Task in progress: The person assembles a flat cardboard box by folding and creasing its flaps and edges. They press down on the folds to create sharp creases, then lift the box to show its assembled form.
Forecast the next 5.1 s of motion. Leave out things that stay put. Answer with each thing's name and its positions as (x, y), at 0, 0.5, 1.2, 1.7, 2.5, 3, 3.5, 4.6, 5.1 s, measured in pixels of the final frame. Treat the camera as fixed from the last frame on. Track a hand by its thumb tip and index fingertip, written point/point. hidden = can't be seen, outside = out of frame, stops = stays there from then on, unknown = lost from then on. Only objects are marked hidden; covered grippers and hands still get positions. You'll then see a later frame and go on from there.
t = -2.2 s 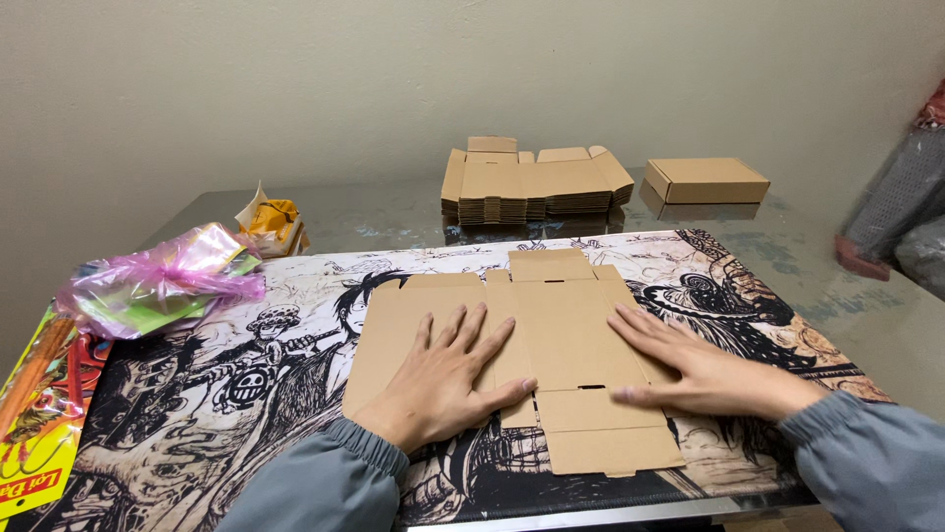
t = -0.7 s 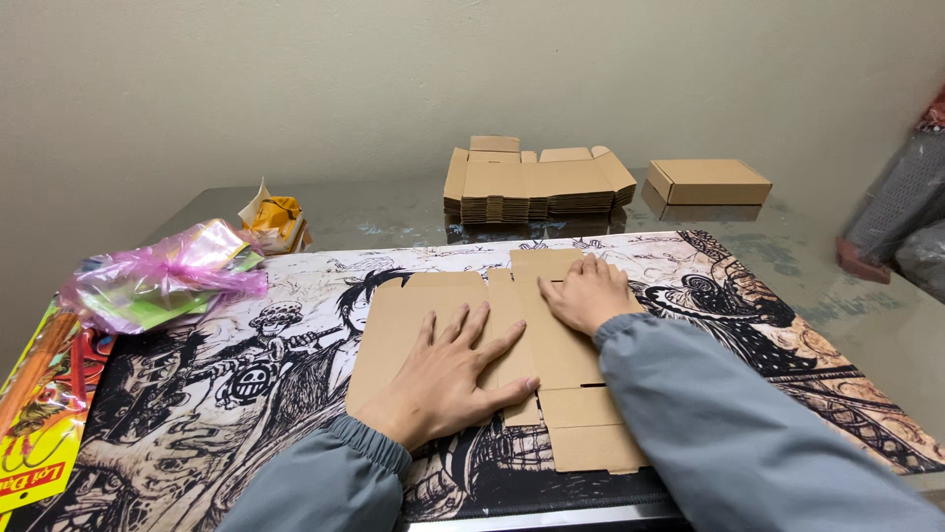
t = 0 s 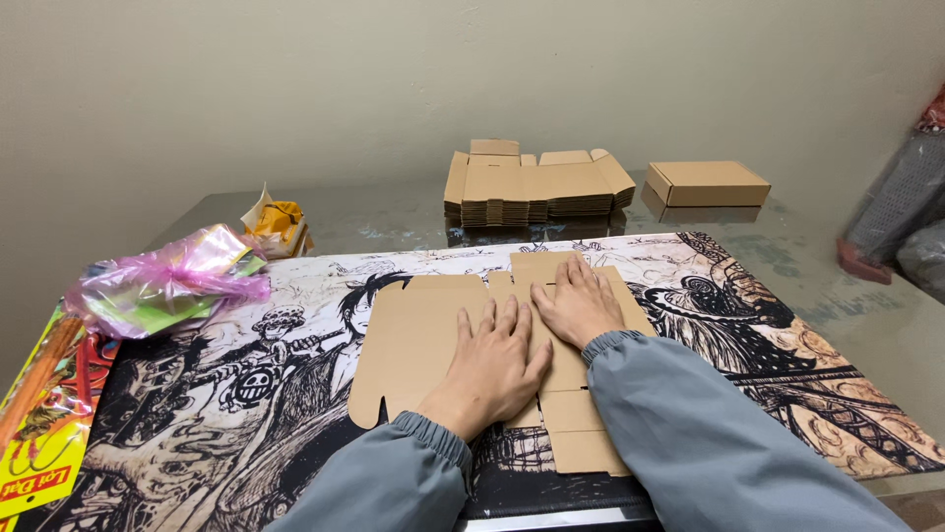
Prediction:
left hand: (552, 345)/(528, 307) (548, 341)/(527, 306) (548, 343)/(527, 306) (548, 342)/(527, 306) (547, 342)/(527, 306) (548, 343)/(527, 306) (548, 343)/(527, 307) (519, 311)/(510, 285) (510, 308)/(492, 283)
right hand: (534, 286)/(562, 267) (530, 283)/(561, 266) (534, 281)/(552, 267) (535, 281)/(553, 273) (536, 281)/(546, 270) (534, 281)/(537, 267) stops

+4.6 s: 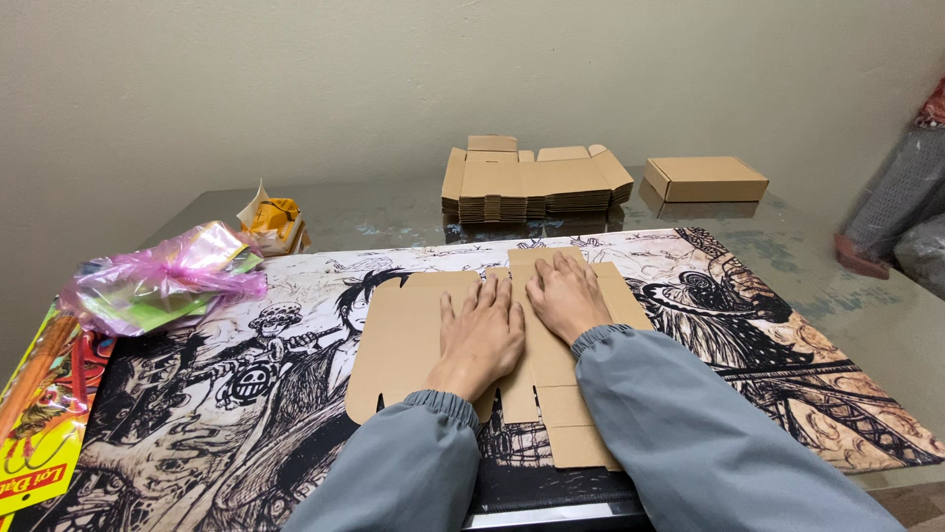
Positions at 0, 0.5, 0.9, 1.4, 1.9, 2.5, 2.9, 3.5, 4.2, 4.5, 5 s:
left hand: (516, 306)/(507, 280) (507, 302)/(489, 279) (447, 304)/(434, 281) (449, 305)/(432, 280) (444, 302)/(431, 280) (448, 300)/(433, 279) (448, 301)/(433, 279) (448, 301)/(433, 280) (447, 302)/(432, 279) (448, 303)/(433, 280) (440, 301)/(424, 279)
right hand: (532, 276)/(535, 263) (532, 276)/(535, 263) (533, 275)/(536, 262) (515, 284)/(521, 269) (456, 310)/(468, 281) (486, 301)/(492, 271) (494, 293)/(510, 269) (524, 278)/(538, 261) (579, 298)/(587, 274) (582, 303)/(591, 280) (592, 302)/(596, 280)

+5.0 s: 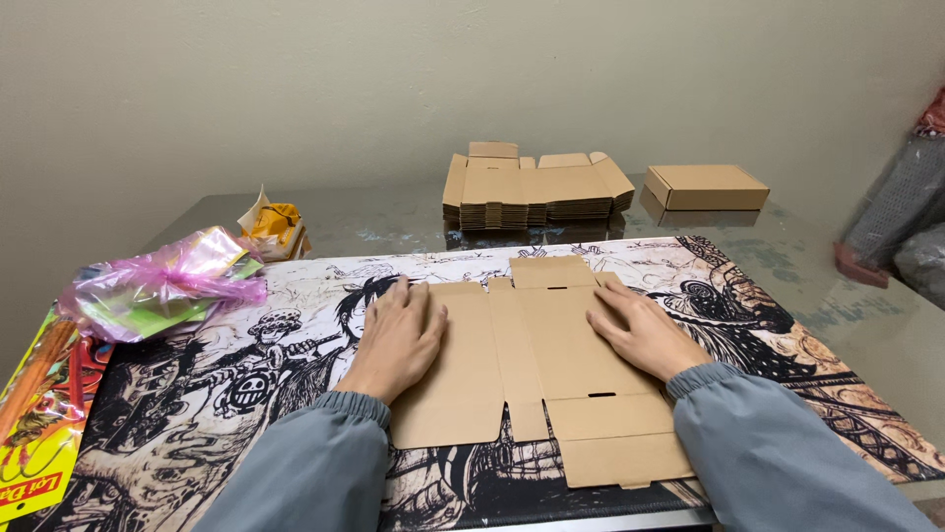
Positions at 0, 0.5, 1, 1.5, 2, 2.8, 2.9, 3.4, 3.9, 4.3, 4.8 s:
flat unfolded cardboard box blank: (517, 358) (516, 360) (513, 357) (534, 343) (552, 232) (629, 223) (618, 190) (534, 216) (508, 200) (512, 196) (512, 189)
left hand: (441, 310)/(425, 288) (410, 353)/(385, 318) (386, 327)/(388, 312) (311, 284)/(327, 289) (260, 229)/(315, 212) (474, 343)/(451, 286) (500, 361)/(484, 298) (515, 351)/(530, 373) (479, 337)/(470, 338) stops
right hand: (593, 313)/(597, 290) (645, 335)/(650, 320) (664, 328)/(645, 303) (712, 325)/(684, 280) (775, 252)/(774, 230) (722, 285)/(728, 281) (686, 291)/(694, 282) (617, 335)/(605, 327) (620, 314)/(616, 307) (616, 317)/(603, 309) (615, 316)/(604, 316)

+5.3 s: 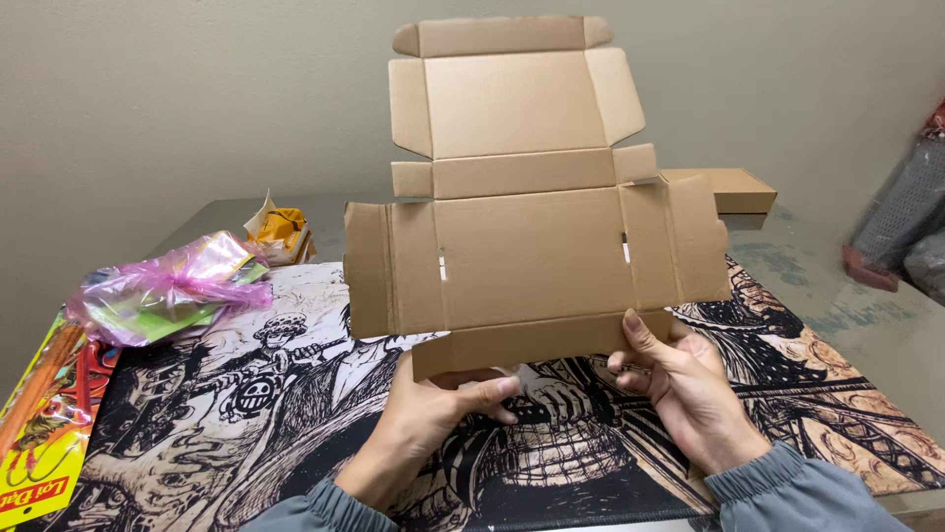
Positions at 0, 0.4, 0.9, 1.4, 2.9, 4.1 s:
flat unfolded cardboard box blank: (526, 197) (540, 182) (527, 185) (530, 206) (522, 195) (512, 223)
left hand: (516, 380)/(508, 359) (515, 371)/(506, 361) (479, 331)/(474, 348) (487, 339)/(491, 348) (476, 343)/(462, 338) (497, 364)/(475, 321)
right hand: (628, 323)/(640, 321) (635, 319)/(644, 322) (637, 316)/(639, 312) (646, 309)/(649, 305) (630, 318)/(627, 316) (636, 307)/(646, 312)

